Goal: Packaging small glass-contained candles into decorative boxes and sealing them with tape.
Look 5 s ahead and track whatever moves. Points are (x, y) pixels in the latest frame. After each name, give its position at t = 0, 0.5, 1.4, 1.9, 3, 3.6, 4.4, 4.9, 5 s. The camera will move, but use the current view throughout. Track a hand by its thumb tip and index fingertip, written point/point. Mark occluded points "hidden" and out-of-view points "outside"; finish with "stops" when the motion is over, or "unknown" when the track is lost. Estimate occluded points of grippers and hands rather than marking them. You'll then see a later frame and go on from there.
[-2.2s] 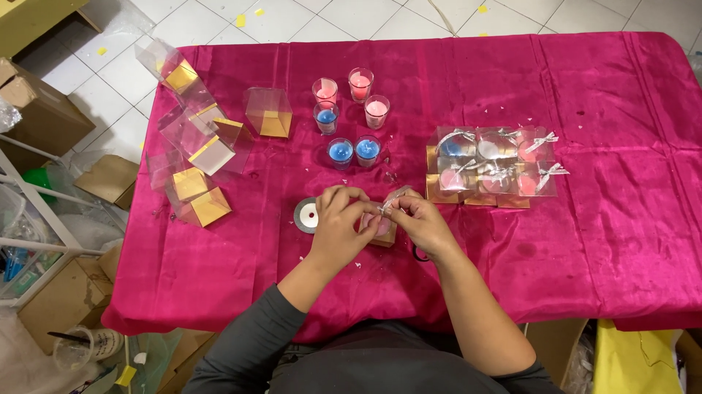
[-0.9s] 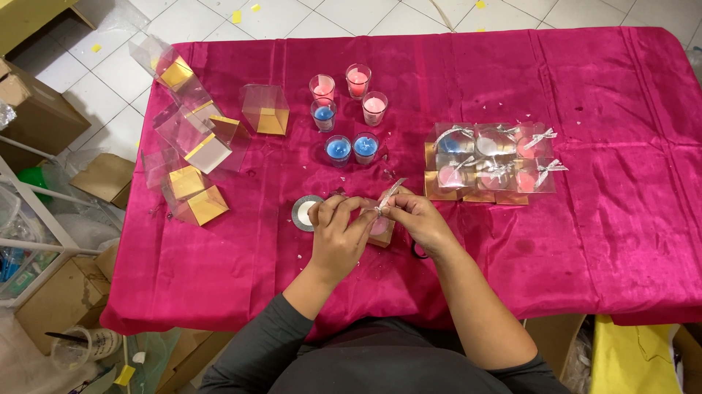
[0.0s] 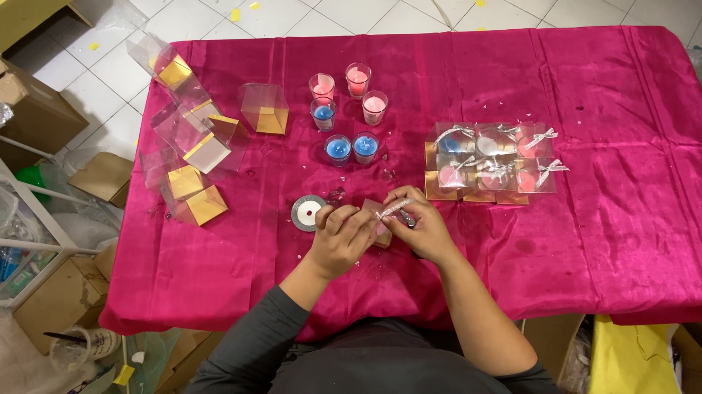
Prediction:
thin silver ribbon: (386, 211) (382, 222) (380, 224) (381, 223) (383, 224) (383, 225) (381, 227) (379, 219) (380, 216)
left hand: (375, 224)/(376, 217) (375, 230)/(376, 227) (365, 225)/(376, 214) (371, 234)/(377, 223) (376, 233)/(369, 231) (376, 231)/(372, 228) (378, 230)/(373, 227) (373, 222)/(372, 221) (373, 219)/(372, 218)
right hand: (382, 221)/(381, 216) (386, 211)/(387, 227) (384, 220)/(386, 221) (390, 220)/(394, 220) (393, 242)/(396, 237) (384, 249)/(398, 250) (388, 249)/(389, 245) (383, 219)/(387, 225) (381, 218)/(384, 217)

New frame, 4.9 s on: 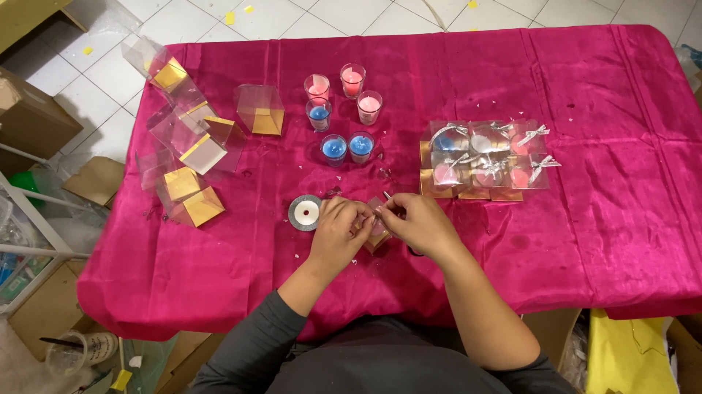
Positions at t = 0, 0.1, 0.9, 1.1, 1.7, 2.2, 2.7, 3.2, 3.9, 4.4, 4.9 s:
clear gift box with pink candle: (375, 225) (374, 225) (371, 212) (372, 210) (373, 208) (374, 206) (373, 208) (372, 216) (367, 222) (370, 213) (373, 210)
thin silver ribbon: (375, 216) (376, 213) (372, 207) (373, 205) (374, 199) (375, 198) (377, 200) (375, 206) (372, 203) stops
left hand: (369, 219)/(369, 218) (369, 216)/(368, 215) (365, 207)/(362, 208) (364, 206)/(363, 206) (371, 201)/(375, 193) (371, 207)/(370, 193) (371, 207)/(365, 200) stops
right hand: (380, 215)/(384, 222) (378, 215)/(380, 214) (384, 199)/(384, 201) (385, 197)/(385, 200) (381, 210)/(384, 187) (381, 210)/(379, 184) (383, 207)/(384, 200) (383, 220)/(382, 213) (379, 222)/(377, 215) (377, 208)/(384, 206) (382, 203)/(383, 203)

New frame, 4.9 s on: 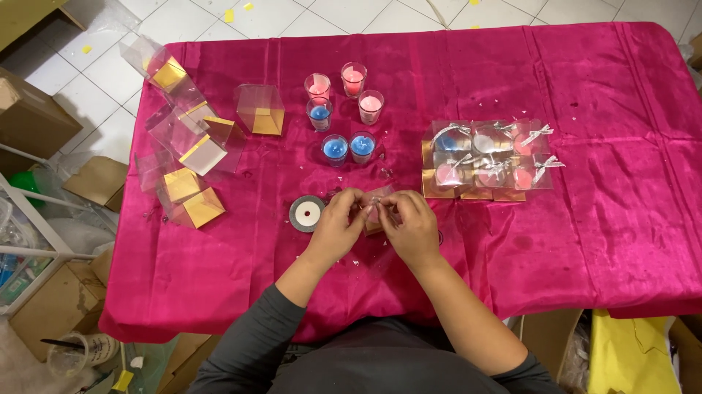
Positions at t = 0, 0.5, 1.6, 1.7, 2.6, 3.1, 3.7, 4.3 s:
right hand: (384, 204)/(385, 204) (392, 209)/(394, 204) (379, 219)/(378, 225) (379, 219)/(379, 224) (381, 198)/(381, 196) (384, 201)/(385, 197) (390, 197)/(387, 199) (390, 198)/(389, 200)

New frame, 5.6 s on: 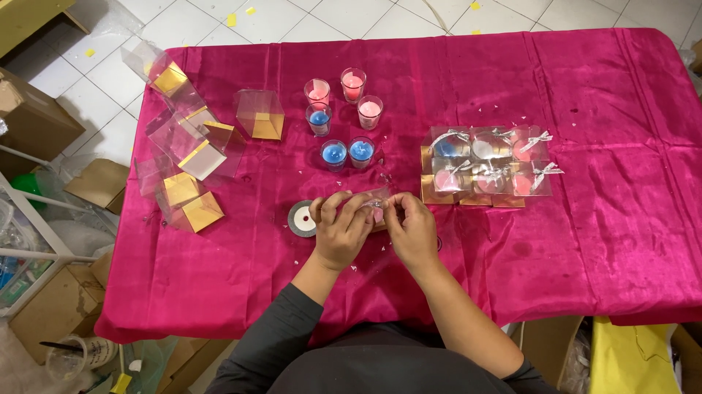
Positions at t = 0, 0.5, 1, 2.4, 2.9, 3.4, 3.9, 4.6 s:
left hand: (367, 207)/(368, 209) (367, 207)/(364, 201) (364, 201)/(362, 204) (377, 207)/(376, 201) (375, 197)/(375, 194) (377, 203)/(377, 199) stops
right hand: (385, 204)/(386, 206) (385, 204)/(385, 204) (385, 201)/(385, 205) (376, 209)/(383, 212) (375, 210)/(381, 215) (376, 215)/(377, 223) (369, 230)/(393, 227) (372, 218)/(384, 213)

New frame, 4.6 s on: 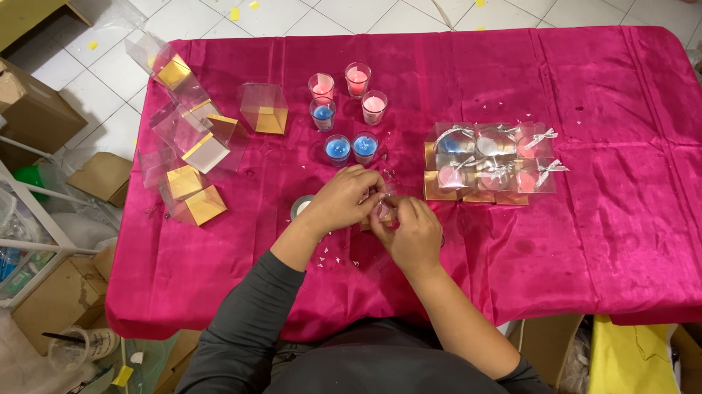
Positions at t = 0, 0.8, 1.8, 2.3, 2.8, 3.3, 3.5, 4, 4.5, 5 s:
clear gift box with pink candle: (380, 212) (374, 212) (365, 217) (373, 214) (385, 217) (442, 231) (495, 231) (547, 222) (554, 220) (523, 215)
thin silver ribbon: (384, 201) (384, 202) (373, 201) (380, 202) (379, 202) (407, 200) (440, 201) (469, 202) (468, 202) (459, 203)
left hand: (382, 201)/(379, 194) (382, 198)/(381, 195) (372, 216)/(369, 200) (372, 206)/(372, 200) (383, 235)/(360, 178) (402, 230)/(392, 181) (431, 230)/(425, 178) (454, 230)/(452, 185) (452, 236)/(433, 170) (442, 239)/(430, 179)
right hand: (376, 212)/(387, 207) (381, 215)/(385, 219) (379, 202)/(379, 194) (387, 204)/(388, 200) (390, 210)/(397, 201) (414, 226)/(427, 182) (442, 232)/(464, 185) (463, 229)/(495, 188) (459, 227)/(488, 186) (441, 233)/(471, 202)

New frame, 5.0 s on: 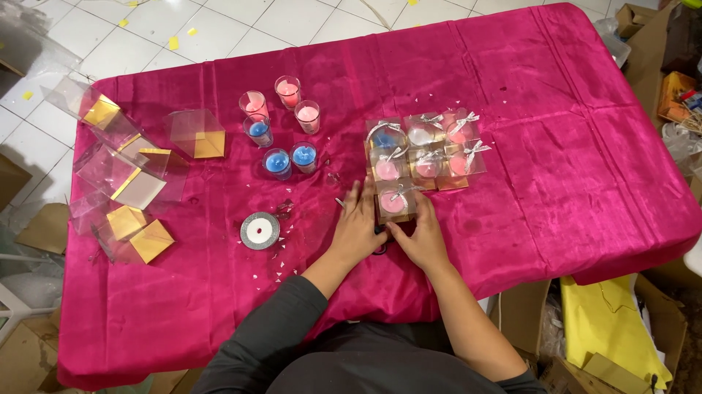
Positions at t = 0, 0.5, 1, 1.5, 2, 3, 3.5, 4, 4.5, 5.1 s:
clear gift box with pink candle: (395, 202) (396, 193) (395, 189) (387, 192) (352, 215) stops
empty clear box with gold base: (199, 134) (199, 134) (199, 134) (199, 134) (199, 134) (199, 134) (287, 149) (298, 163) (303, 220) (305, 238)
left hand: (391, 233)/(369, 178) (394, 237)/(366, 182) (391, 237)/(368, 183) (379, 218)/(369, 187) (372, 228)/(372, 203) (280, 179)/(255, 150) (292, 152)/(267, 116) (300, 179)/(273, 156) (302, 234)/(279, 198) (304, 264)/(301, 223)
right hand: (389, 228)/(412, 193) (389, 220)/(413, 189) (386, 214)/(409, 186) (385, 215)/(405, 187) (388, 218)/(426, 188) (300, 194)/(308, 164) (288, 174)/(311, 138) (299, 184)/(315, 150) (298, 234)/(307, 189) (318, 249)/(311, 243)

